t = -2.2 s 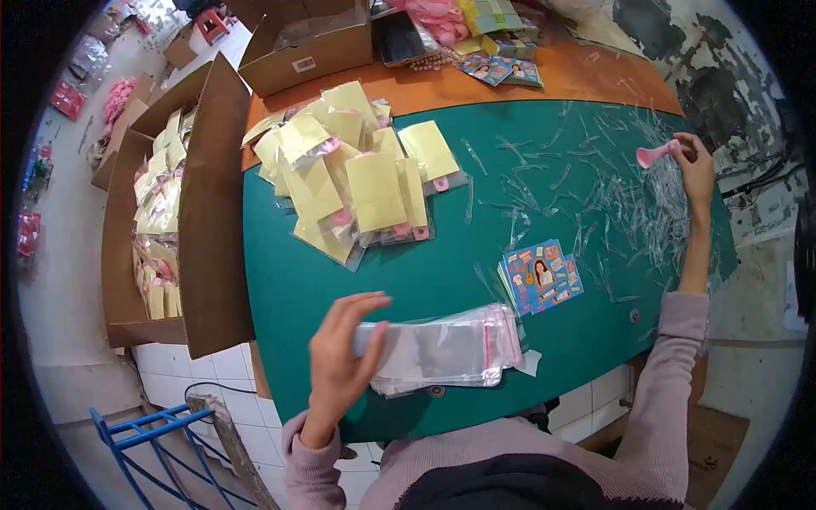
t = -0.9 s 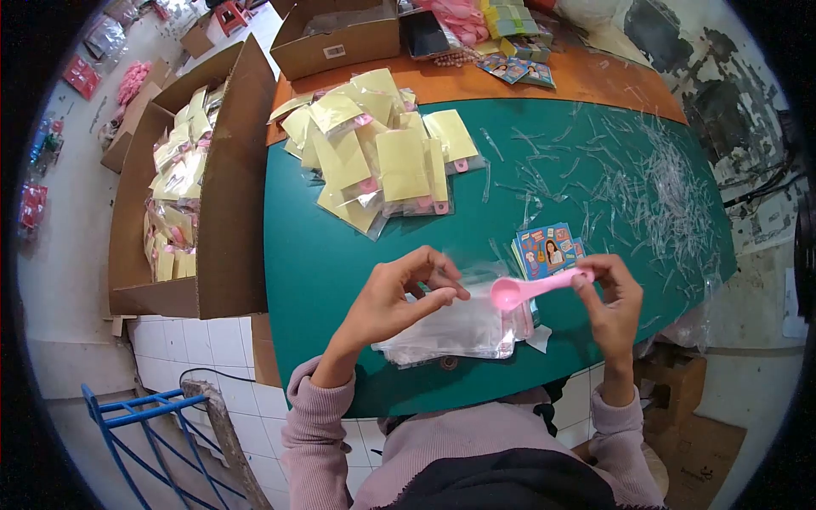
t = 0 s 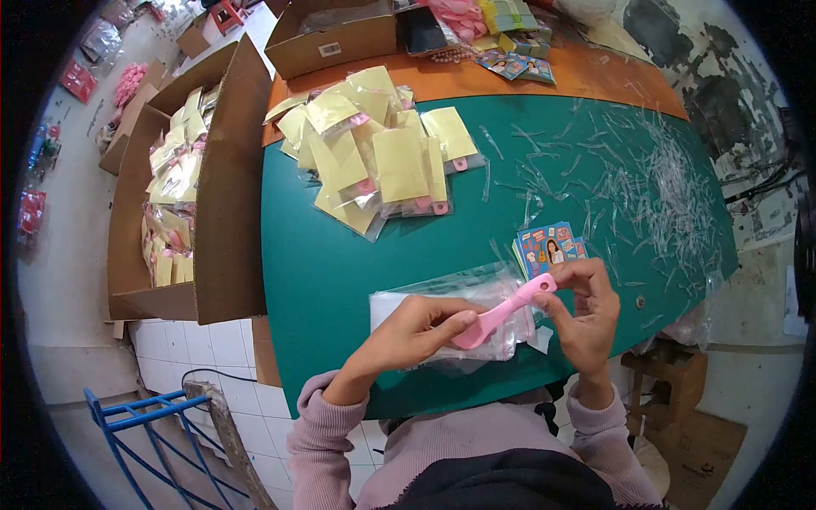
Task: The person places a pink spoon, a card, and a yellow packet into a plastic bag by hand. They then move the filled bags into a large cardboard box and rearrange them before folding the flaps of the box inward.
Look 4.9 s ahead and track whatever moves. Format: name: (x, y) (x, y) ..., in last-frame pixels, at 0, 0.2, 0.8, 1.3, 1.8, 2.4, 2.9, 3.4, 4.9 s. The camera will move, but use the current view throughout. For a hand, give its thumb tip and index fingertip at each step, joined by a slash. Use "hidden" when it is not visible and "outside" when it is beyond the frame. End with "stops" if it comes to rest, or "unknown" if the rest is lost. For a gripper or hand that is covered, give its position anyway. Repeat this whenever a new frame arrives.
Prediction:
pink plastic spoon: (502, 312) (451, 347) (442, 337) (447, 337) (463, 335) (493, 343) (484, 324) hidden (483, 318)
clear plastic bag: (449, 342) (454, 345) (455, 327) (461, 327) (470, 330) (493, 333) (491, 314) (490, 270) (461, 297)
picture card with yellow back: (552, 249) (552, 249) (553, 254) (569, 246) (536, 305) (522, 324) (501, 309) (483, 263) (457, 280)
left hand: (473, 318)/(482, 311) (475, 317)/(490, 319) (462, 292)/(483, 295) (474, 298)/(491, 299) (483, 301)/(496, 304) (502, 333)/(514, 302) (455, 335)/(461, 276) (455, 329)/(429, 278) (456, 348)/(465, 330)
right hand: (536, 295)/(551, 271) (532, 342)/(509, 308) (555, 255)/(568, 222) (588, 236)/(592, 220) (562, 295)/(551, 276) (523, 325)/(520, 300) (534, 318)/(530, 300) (510, 308)/(521, 291) (546, 385)/(549, 370)

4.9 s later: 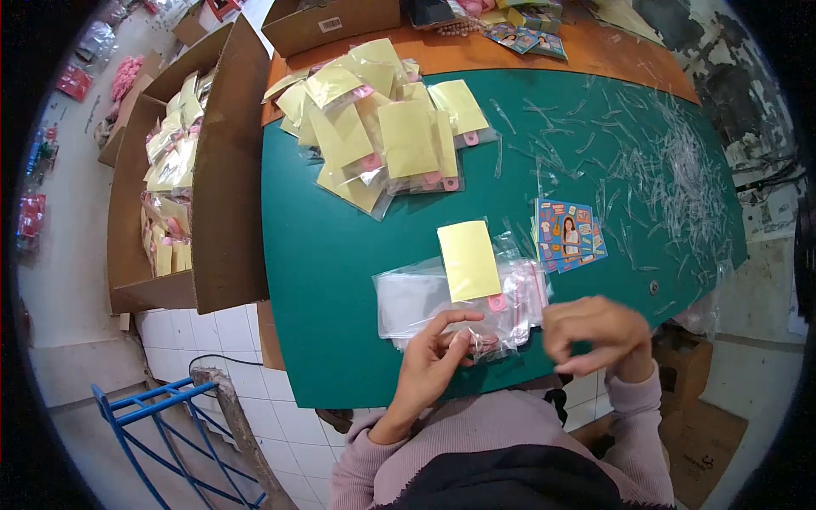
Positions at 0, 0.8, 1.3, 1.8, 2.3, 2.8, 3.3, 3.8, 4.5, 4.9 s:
pink plastic spoon: (496, 301) (502, 303) (495, 305) (501, 337) (503, 367) (495, 363) (449, 224) (421, 228) hidden hidden
clear plastic bag: (473, 278) (474, 280) (467, 280) (474, 307) (474, 328) (467, 327) (403, 196) (384, 205) hidden hidden
picture card with yellow back: (469, 260) (469, 268) (464, 266) (471, 295) (472, 322) (466, 322) (399, 187) (380, 199) hidden hidden
large bunch of yellow packets: (385, 131) (385, 131) (385, 131) (385, 131) (385, 131) (385, 131) (385, 131) (385, 131) (377, 131) (418, 114)
left hand: (468, 333)/(477, 313) (479, 348)/(487, 321) (468, 343)/(480, 327) (448, 368)/(459, 349) (468, 382)/(463, 374) (455, 377)/(447, 373) (408, 287)/(369, 214) (352, 235)/(303, 168) (368, 126)/(334, 98) (413, 94)/(383, 70)
right hand: (563, 375)/(566, 359) (499, 373)/(496, 358) (636, 211)/(641, 186) (514, 353)/(514, 340) (507, 363)/(508, 359) (500, 355)/(505, 340) (541, 335)/(540, 312) (506, 293)/(516, 192) (376, 145)/(420, 72) (434, 108)/(452, 72)

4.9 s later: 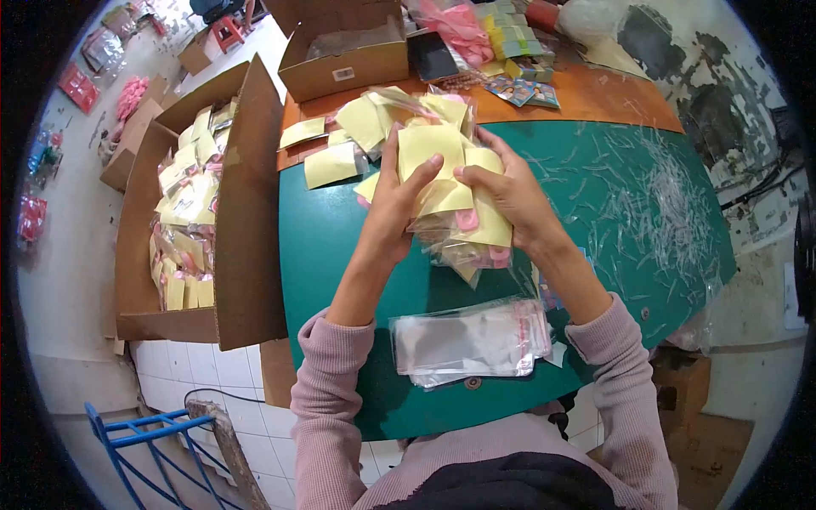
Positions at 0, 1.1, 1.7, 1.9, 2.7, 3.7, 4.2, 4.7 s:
large bunch of yellow packets: (441, 178) (192, 109) (183, 180) (208, 141) (208, 141) (208, 141) hidden hidden
bunch of yellow packets: (334, 143) (334, 143) (334, 143) (334, 143) (357, 133) (358, 112) (171, 116) (203, 152)
small bunch of yellow packets: hidden (473, 157) (473, 157) (473, 157) (473, 157) (473, 157) (463, 181) (469, 175)
left hand: (436, 159)/(403, 130) (154, 154)/(147, 132) (171, 171)/(149, 162) (229, 123)/(216, 79) (351, 137)/(339, 120) (337, 119)/(356, 111) (147, 138)/(161, 125) (161, 130)/(153, 177)
right hand: (454, 172)/(465, 134) (563, 205)/(540, 196) (600, 291)/(582, 280) (599, 286)/(585, 270) (375, 131)/(389, 95) (384, 93)/(365, 85) (446, 226)/(431, 156) (444, 206)/(425, 142)

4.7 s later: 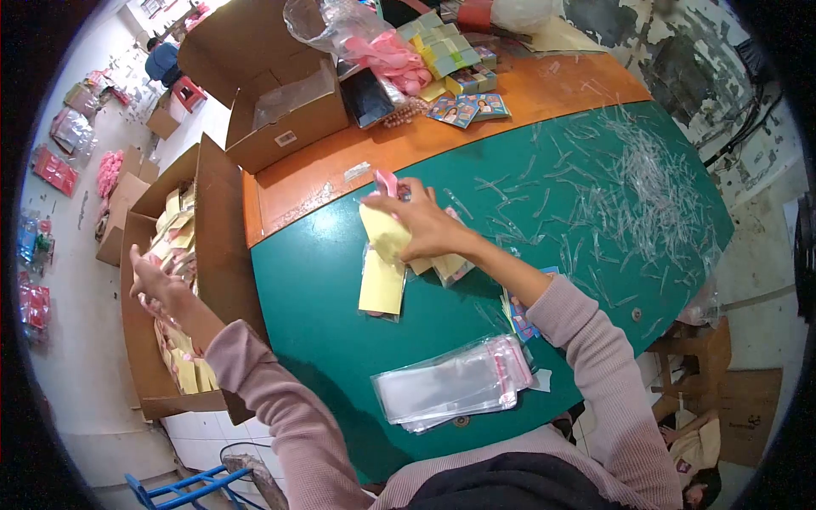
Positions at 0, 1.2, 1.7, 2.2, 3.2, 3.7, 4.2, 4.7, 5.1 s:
stack of blue picture cards: (523, 315) (523, 315) (523, 315) (523, 315) (523, 315) (523, 315) (523, 315) (523, 315) (549, 315)
small bunch of yellow packets: (402, 245) (402, 280) (399, 276) (383, 277) (161, 268) (163, 270) (167, 231) (166, 241) (167, 246)
left hand: (132, 243)/(139, 280) (396, 298)/(365, 242) (389, 271)/(343, 232) (382, 261)/(377, 241) (140, 268)/(142, 274) (185, 263)/(171, 241) (184, 235)/(183, 220) (181, 231)/(180, 215) (233, 330)/(236, 304)
right hand: (402, 259)/(368, 201) (551, 218)/(539, 209) (423, 255)/(421, 262) (405, 273)/(409, 225) (613, 204)/(613, 185) (613, 272)/(607, 233) (604, 317)/(606, 287) (584, 317)/(581, 293) (566, 336)/(551, 283)

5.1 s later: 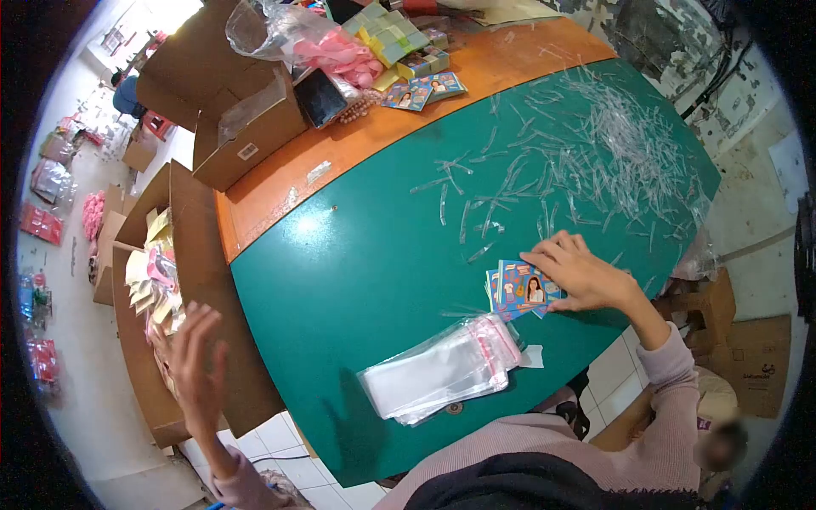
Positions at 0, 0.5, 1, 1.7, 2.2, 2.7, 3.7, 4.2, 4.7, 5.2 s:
stack of blue picture cards: (524, 288) (534, 301) (553, 305) (551, 303) (462, 293) (625, 112) (471, 153) (610, 99) (606, 76) (568, 126)
pile of clear plastic strips: (621, 153) (621, 153) (621, 153) (621, 153) (621, 153) (627, 153) (639, 132) (629, 150) stops
left hand: (214, 345)/(212, 319) (457, 358)/(465, 319) (471, 369)/(463, 321) (460, 384)/(450, 339) (458, 388)/(456, 343) (314, 410)/(288, 401) (330, 421)/(314, 413) (328, 421)/(313, 414) (329, 420)/(314, 413) (365, 280)/(366, 254)
right hand: (552, 308)/(526, 254) (561, 323)/(547, 283) (576, 308)/(557, 279) (570, 311)/(571, 300) (482, 299)/(479, 287) (633, 119)/(628, 104) (491, 168)/(475, 153) (611, 94)/(607, 88) (610, 75)/(610, 76) (575, 123)/(567, 108)

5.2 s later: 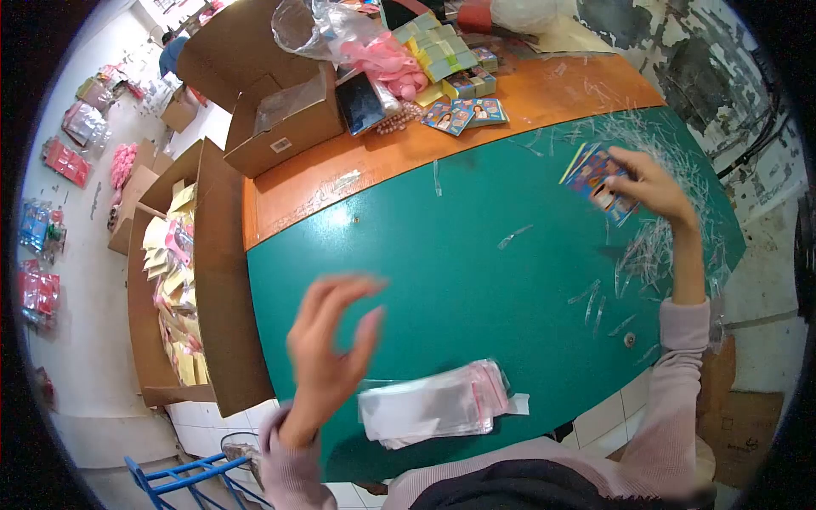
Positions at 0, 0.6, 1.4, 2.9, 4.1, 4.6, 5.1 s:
stack of blue picture cards: (602, 182) (604, 205) (461, 187) (558, 357) stops
pile of clear plastic strips: (660, 210) (668, 211) (670, 209) (670, 209) (670, 209) (670, 209) (662, 193)
left hand: (368, 313)/(372, 289) (595, 180)/(584, 167) (436, 165)/(436, 162) (531, 381)/(546, 331) (464, 439)/(419, 382) (355, 456)/(313, 431) (343, 450)/(317, 433)
right hand: (609, 181)/(604, 163) (657, 185)/(645, 192) (557, 312)/(541, 285) (701, 177)/(704, 159) (586, 384)/(586, 362) (546, 285)/(539, 282) (664, 170)/(677, 167)

